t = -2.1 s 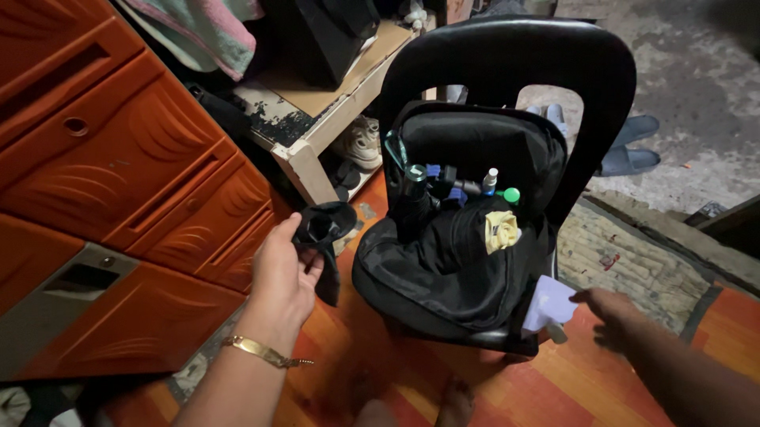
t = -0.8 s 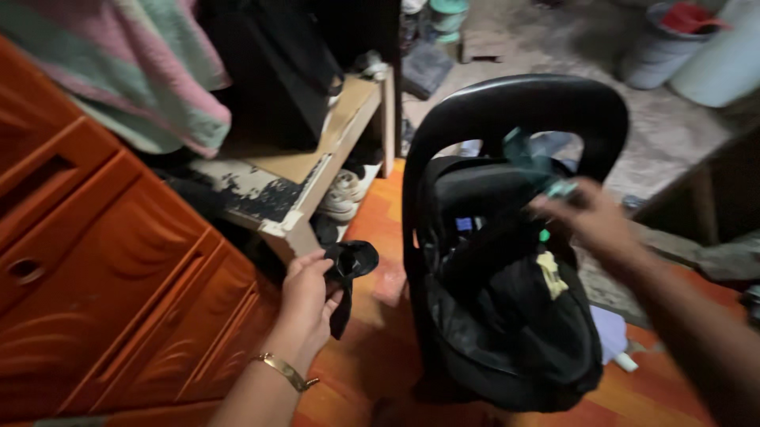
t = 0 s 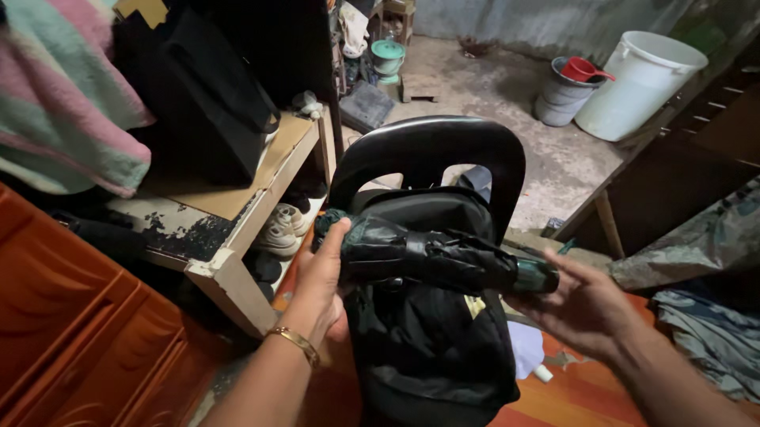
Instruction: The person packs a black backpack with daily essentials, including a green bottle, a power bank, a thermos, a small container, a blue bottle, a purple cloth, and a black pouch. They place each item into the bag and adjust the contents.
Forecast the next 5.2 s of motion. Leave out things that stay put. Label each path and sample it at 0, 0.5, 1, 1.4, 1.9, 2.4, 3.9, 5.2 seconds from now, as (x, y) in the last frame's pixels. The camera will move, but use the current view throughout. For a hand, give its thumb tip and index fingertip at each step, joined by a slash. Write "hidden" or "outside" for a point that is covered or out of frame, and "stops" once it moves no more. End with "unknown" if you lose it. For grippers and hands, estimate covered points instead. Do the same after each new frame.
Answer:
folded black and green umbrella: (433, 255) (472, 262) (530, 278) (496, 238) (492, 244) (537, 279) (549, 259) (518, 289)
dark umbrella sleeve: (325, 237) (398, 204) (369, 252) (383, 272) (382, 244) (370, 246) (442, 206) (414, 235)
left hand: (347, 221)/(346, 221) (409, 200)/(404, 211) (383, 249)/(381, 255) (488, 278)/(453, 264) (478, 303)/(431, 271) (363, 221)/(372, 208) (417, 217)/(414, 205) (408, 240)/(409, 225)
right hand: (552, 249)/(528, 263) (440, 278)/(431, 225) (496, 228)/(480, 245) (495, 177)/(461, 190) (477, 201)/(469, 206) (495, 204)/(476, 222) (542, 190)/(492, 193) (472, 265)/(451, 243)

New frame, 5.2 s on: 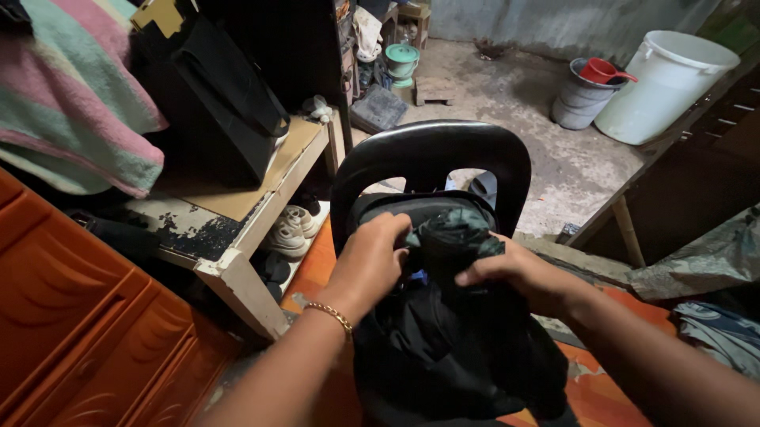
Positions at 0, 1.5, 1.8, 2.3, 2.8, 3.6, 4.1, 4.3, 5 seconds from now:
folded black and green umbrella: (499, 308) (472, 304) (474, 305) (476, 294) (467, 290) (456, 306) (468, 290) (475, 289) (468, 290)
dark umbrella sleeve: (410, 243) (396, 217) (407, 212) (397, 274) (379, 225) (381, 225) (315, 259) (323, 205) (410, 177)
left hand: (403, 248)/(405, 232) (383, 231)/(377, 215) (403, 219)/(396, 214) (388, 256)/(398, 253) (381, 235)/(376, 231) (377, 236)/(371, 237) (386, 199)/(385, 196) (394, 190)/(396, 187) (413, 179)/(408, 187)
right hand: (467, 276)/(447, 252) (441, 300)/(428, 224) (451, 295)/(428, 262) (464, 280)/(439, 258) (461, 272)/(436, 252) (419, 287)/(414, 233) (426, 258)/(423, 179) (422, 257)/(423, 173) (422, 271)/(438, 188)

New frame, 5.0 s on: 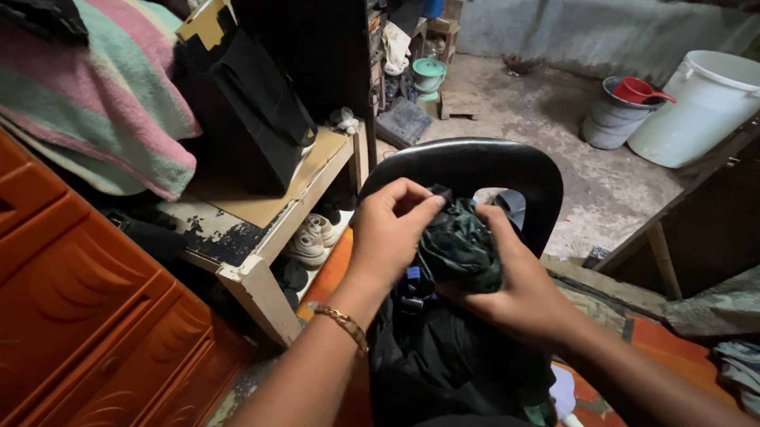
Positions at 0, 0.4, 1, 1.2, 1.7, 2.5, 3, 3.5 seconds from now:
folded black and green umbrella: (489, 314) (499, 320) (516, 325) (521, 326) (523, 304) (519, 302) stops
dark umbrella sleeve: (435, 197) (440, 198) (370, 177) (385, 152) (453, 174) (443, 196) (439, 202) (426, 219)
left hand: (438, 199)/(432, 207) (443, 199)/(435, 206) (454, 189)/(452, 190) (469, 199)/(467, 195) (436, 195)/(438, 177) (426, 211)/(433, 200) (425, 199)/(433, 193) (420, 195)/(436, 190)
right hand: (443, 291)/(463, 209) (445, 276)/(475, 196) (440, 282)/(465, 161) (439, 279)/(459, 197) (459, 256)/(470, 201) (475, 254)/(470, 211) (485, 249)/(469, 233) (488, 238)/(466, 241)

